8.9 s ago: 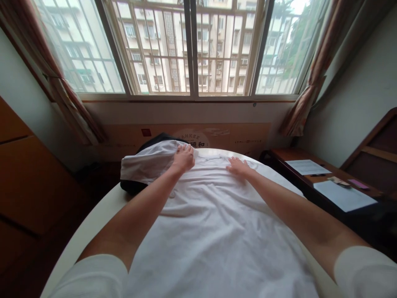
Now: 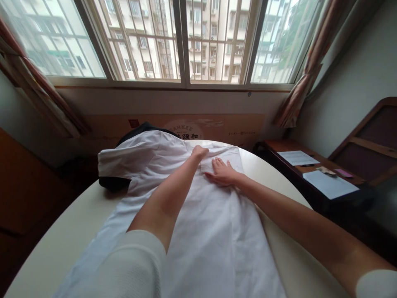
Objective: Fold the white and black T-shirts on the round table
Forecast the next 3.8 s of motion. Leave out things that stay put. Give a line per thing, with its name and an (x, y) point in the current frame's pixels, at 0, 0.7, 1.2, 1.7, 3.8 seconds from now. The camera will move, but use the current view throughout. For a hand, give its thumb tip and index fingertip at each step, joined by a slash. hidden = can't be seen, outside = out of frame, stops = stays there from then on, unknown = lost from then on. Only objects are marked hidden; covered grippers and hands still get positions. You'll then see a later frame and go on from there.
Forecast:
left hand: (210, 151)/(205, 149) (199, 143)/(200, 139) (191, 148)/(189, 137) (188, 148)/(191, 142) (185, 151)/(187, 149)
right hand: (204, 173)/(211, 160) (207, 174)/(211, 162) (194, 215)/(196, 188) (194, 226)/(196, 194) (210, 178)/(214, 165)

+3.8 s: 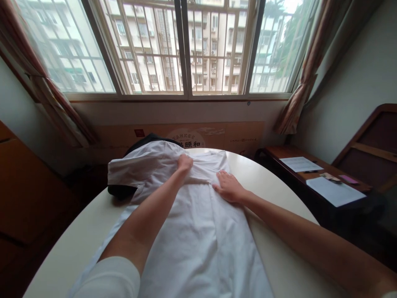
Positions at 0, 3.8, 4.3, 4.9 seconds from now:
white T-shirt: (189, 215) (205, 212) (221, 213) (223, 212)
left hand: (189, 158)/(190, 157) (153, 149)/(148, 153) (225, 131)/(224, 135) (215, 170)/(215, 164)
right hand: (212, 184)/(216, 172) (226, 167)/(229, 160) (226, 168)/(229, 160) (228, 161)/(230, 164)

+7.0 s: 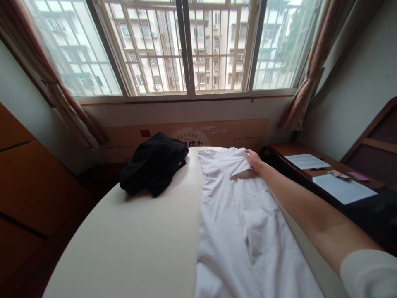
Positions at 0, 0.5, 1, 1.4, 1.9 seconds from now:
white T-shirt: (239, 209) (238, 210) (234, 207) (222, 207) (225, 208)
right hand: (244, 156)/(242, 152) (241, 157)/(240, 153) (240, 160)/(238, 156) (224, 161)/(222, 157) (227, 148)/(226, 146)

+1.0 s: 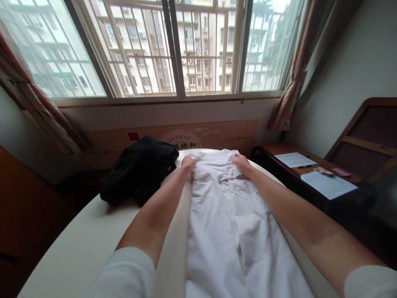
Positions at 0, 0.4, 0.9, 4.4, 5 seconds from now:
white T-shirt: (226, 211) (214, 212) (218, 213) (216, 228) (218, 215)
left hand: (197, 162)/(195, 160) (178, 159)/(176, 155) unknown
right hand: (231, 162)/(229, 157) (215, 163)/(213, 160) (218, 151)/(217, 148) unknown

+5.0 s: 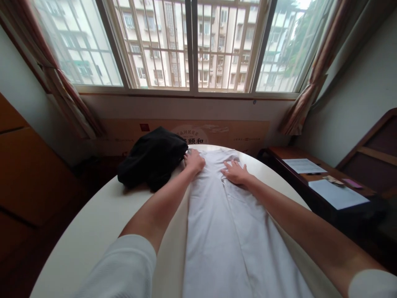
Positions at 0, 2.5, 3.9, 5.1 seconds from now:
white T-shirt: (223, 209) hidden (213, 213) (222, 210)

